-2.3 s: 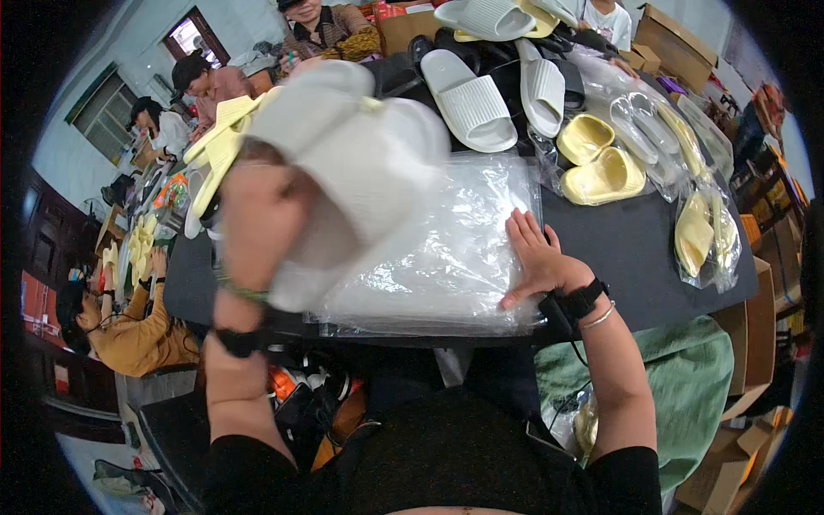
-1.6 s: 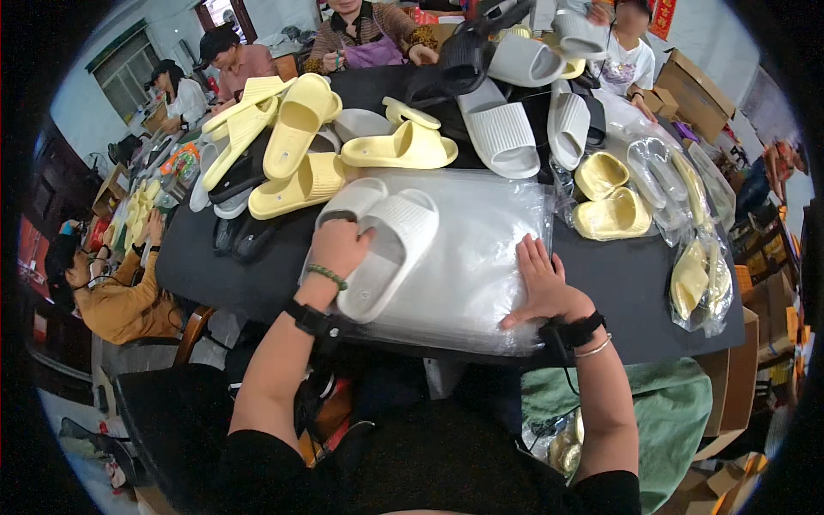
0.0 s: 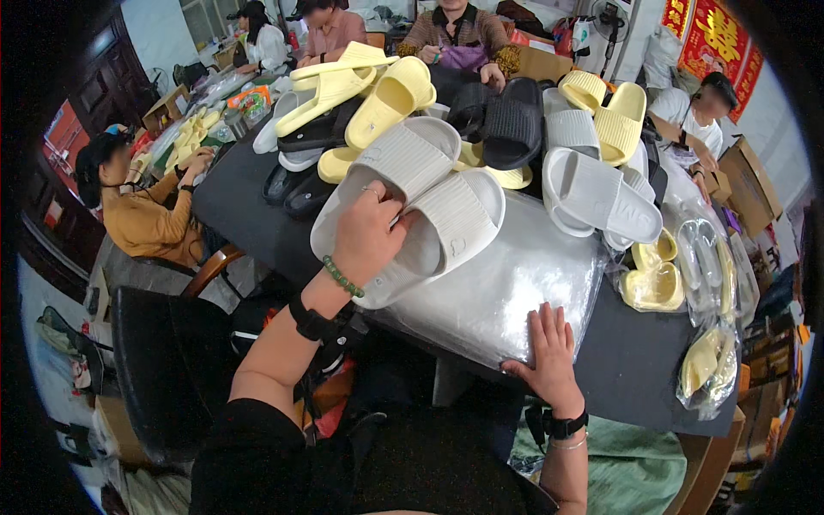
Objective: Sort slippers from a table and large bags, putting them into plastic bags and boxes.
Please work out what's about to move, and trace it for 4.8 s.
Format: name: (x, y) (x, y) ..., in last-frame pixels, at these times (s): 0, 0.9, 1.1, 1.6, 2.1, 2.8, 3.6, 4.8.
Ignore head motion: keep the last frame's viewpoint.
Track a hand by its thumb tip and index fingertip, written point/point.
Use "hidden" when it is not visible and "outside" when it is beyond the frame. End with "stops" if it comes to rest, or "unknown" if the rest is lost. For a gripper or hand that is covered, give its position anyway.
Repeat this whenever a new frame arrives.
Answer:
pair of light gray slippers: (412, 206) (439, 100) (443, 103) (452, 103) stops
green woven sack: (618, 474) (618, 474) (618, 474) (618, 474) (618, 474) (581, 482) (618, 497) (657, 477)
left hand: (409, 217)/(399, 212) (445, 96)/(432, 90) (448, 106)/(437, 93) (482, 314)/(490, 277) (459, 295)/(475, 266) (447, 284)/(468, 258) (453, 283)/(472, 258) (452, 300)/(468, 269)

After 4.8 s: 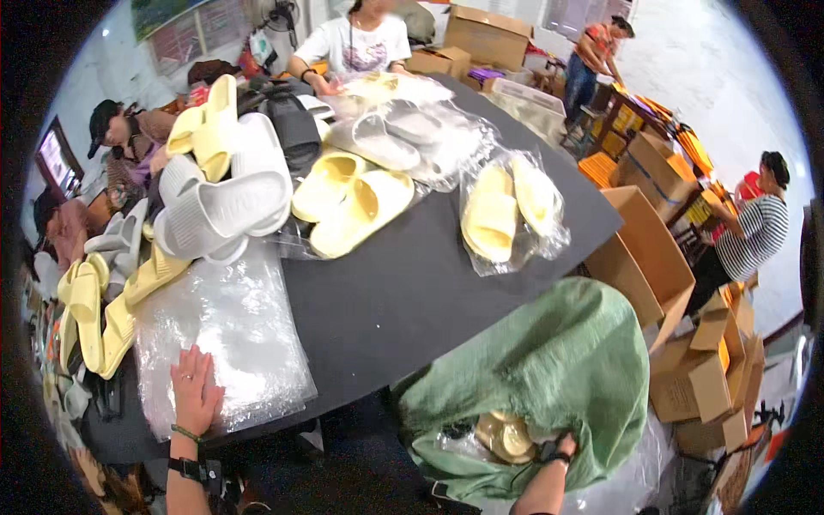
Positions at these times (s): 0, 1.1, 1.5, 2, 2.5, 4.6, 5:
bagged pair of yellow slippers: hidden hidden hidden hidden hidden (548, 416) (534, 382)
pair of black slippers: hidden hidden hidden hidden hidden (586, 391) (596, 331)
clear plastic bag: hidden hidden hidden hidden hidden (593, 372) (613, 278)

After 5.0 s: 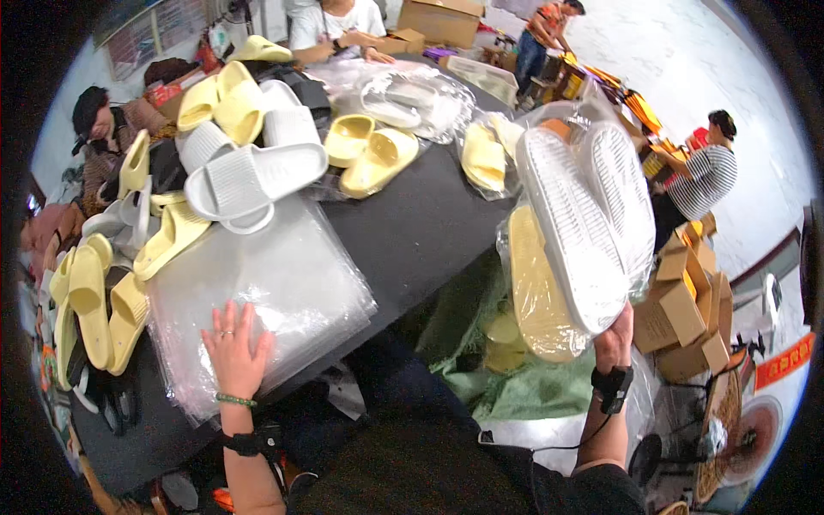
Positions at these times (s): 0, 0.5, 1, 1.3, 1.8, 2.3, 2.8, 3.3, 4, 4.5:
bagged pair of yellow slippers: (541, 286) (470, 178) (388, 82) (406, 102) (425, 132) stops
pair of black slippers: (586, 219) (481, 49) (515, 156) (515, 156) (540, 252) (532, 282) (602, 238) (516, 60) (448, 84) (448, 84)
clear plastic bag: (586, 200) (495, 43) (497, 128) (497, 128) (542, 233) (543, 283) (610, 245) (515, 59) (474, 76) (474, 76)
right hand: (615, 283)/(602, 271) (552, 102)/(538, 96) (388, 126)/(395, 96) (373, 152)/(387, 107) (556, 228)/(553, 197) (537, 304)/(565, 287) (618, 264)/(622, 256) (527, 113)/(538, 89) (529, 185)/(535, 162) (482, 142)/(509, 76)

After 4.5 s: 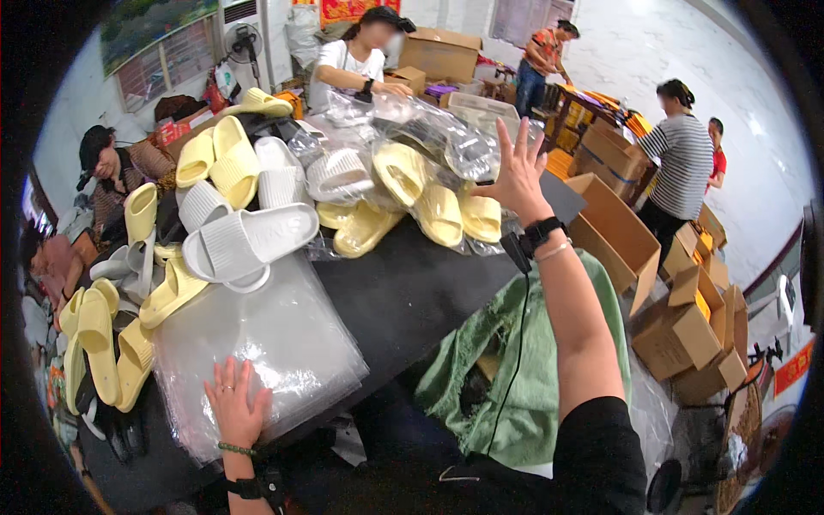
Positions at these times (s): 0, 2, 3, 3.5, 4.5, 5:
pair of black slippers: (438, 135) (180, 394) (182, 398) (145, 427) (75, 417) (78, 440)
clear plastic bag: (444, 135) (226, 376) (260, 364) (286, 353) (290, 357) (257, 358)
left hand: (264, 394)/(245, 366) (244, 421)/(235, 395) (215, 461)/(171, 418) (184, 450)/(162, 421) (87, 419)/(70, 412) (117, 385)/(149, 399)
right hand: (477, 194)/(500, 123) (304, 342)/(297, 295) (353, 312)/(334, 282) (376, 304)/(353, 275) (367, 320)/(352, 307) (344, 332)/(322, 307)

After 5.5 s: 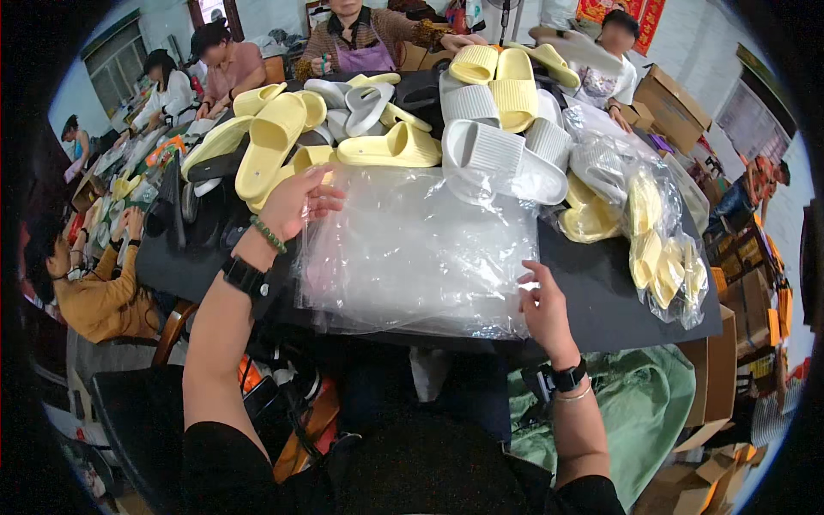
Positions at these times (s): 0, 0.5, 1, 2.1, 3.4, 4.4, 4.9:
pair of light gray ribbed slippers: (500, 162) (500, 162) (500, 162) (511, 137) (432, 130) (439, 72) (261, 98)
left hand: (322, 172)/(337, 172) (277, 202)/(305, 219) (307, 258)/(307, 261) (430, 319)/(436, 267) (436, 300)/(444, 253) (435, 114)/(441, 78) (238, 94)/(228, 76)
right hand: (525, 294)/(526, 264) (523, 337)/(553, 281) (540, 314)/(528, 284) (521, 122)/(532, 102) (486, 279)/(500, 207) (479, 318)/(491, 251) (479, 320)/(492, 254)

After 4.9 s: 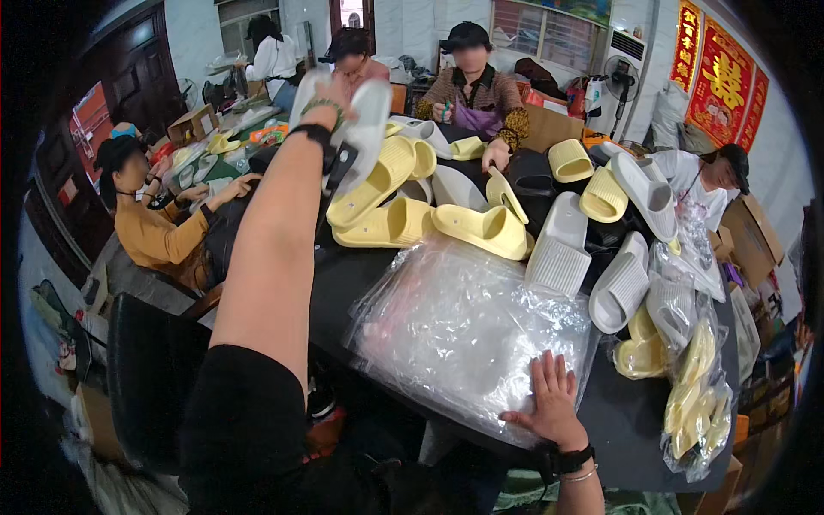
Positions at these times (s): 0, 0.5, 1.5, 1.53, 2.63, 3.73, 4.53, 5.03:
pair of light gray ribbed slippers: (342, 122) (279, 148) (271, 155) stops
pair of pale gray ribbed slippers: (590, 263) (590, 263) (580, 168) (567, 150) (280, 136) (296, 175) stops
left hand: (321, 109)/(315, 87) (358, 103)/(351, 90) (547, 104)/(529, 81) (532, 84)/(510, 62) (266, 132)/(255, 122) (451, 362)/(465, 323) (437, 396)/(455, 355) (436, 397)/(452, 354)

